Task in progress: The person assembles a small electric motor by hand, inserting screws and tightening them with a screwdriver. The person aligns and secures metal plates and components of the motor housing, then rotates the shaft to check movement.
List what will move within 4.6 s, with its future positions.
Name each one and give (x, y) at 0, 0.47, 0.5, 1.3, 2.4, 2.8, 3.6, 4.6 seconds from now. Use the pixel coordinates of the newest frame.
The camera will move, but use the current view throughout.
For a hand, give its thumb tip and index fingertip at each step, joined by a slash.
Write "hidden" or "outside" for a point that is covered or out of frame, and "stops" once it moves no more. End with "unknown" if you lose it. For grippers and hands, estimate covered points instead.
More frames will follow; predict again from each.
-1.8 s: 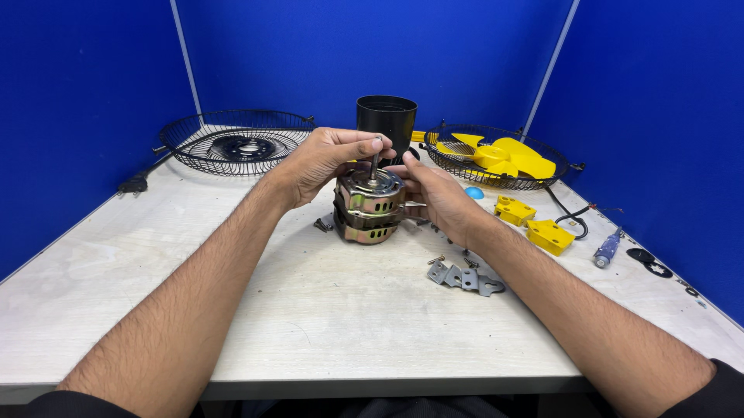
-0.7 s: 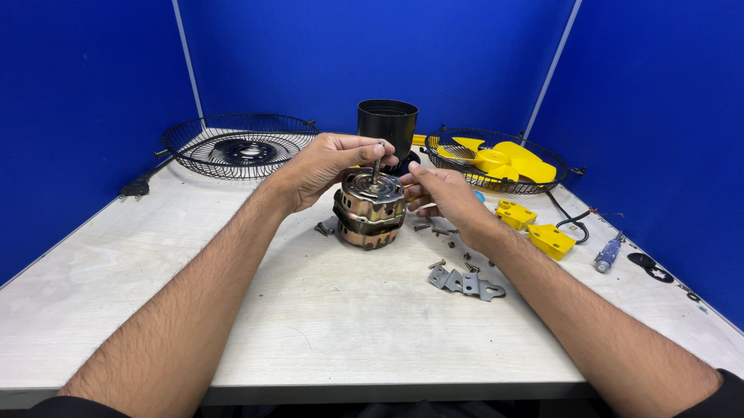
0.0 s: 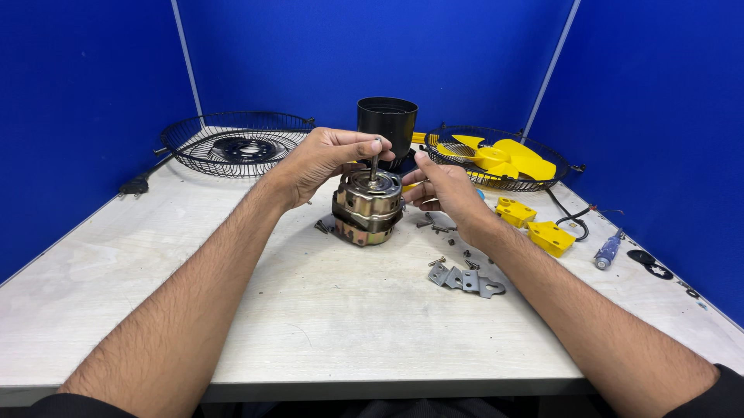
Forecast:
right hand: (419, 153)/(404, 185) (402, 151)/(382, 171) (402, 151)/(382, 172) (387, 216)/(391, 179) (391, 221)/(389, 173) (391, 223)/(389, 174) (385, 215)/(391, 175) (390, 227)/(393, 174)

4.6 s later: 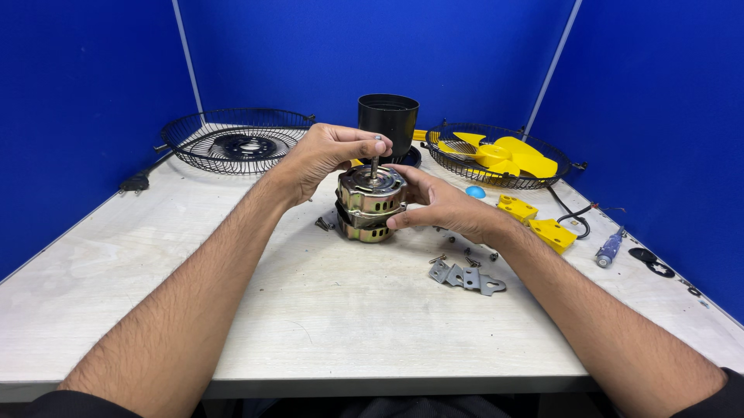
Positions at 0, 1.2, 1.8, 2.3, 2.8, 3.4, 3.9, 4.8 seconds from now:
left hand: (381, 147)/(381, 146) (389, 157)/(382, 157) (375, 144)/(376, 144) (386, 154)/(385, 148) (380, 143)/(374, 151) (282, 171)/(285, 165) (305, 185)/(292, 184) (337, 193)/(340, 190)
right hand: (390, 225)/(393, 171) (409, 183)/(396, 179) (437, 160)/(427, 162) (468, 151)/(457, 153) (449, 159)/(439, 162) (423, 174)/(418, 181) (422, 174)/(417, 183) (506, 143)/(496, 143)

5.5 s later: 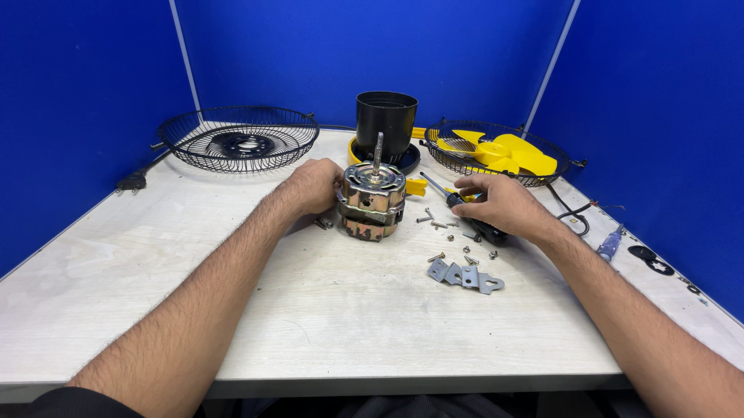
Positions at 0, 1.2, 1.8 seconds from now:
black-handled screwdriver: (470, 215) (500, 208) (500, 208)
left hand: (335, 193)/(342, 191) (364, 147)/(371, 144) (370, 156)/(375, 146)
right hand: (457, 213)/(460, 187) (444, 223)/(444, 210) (427, 226)/(427, 225)

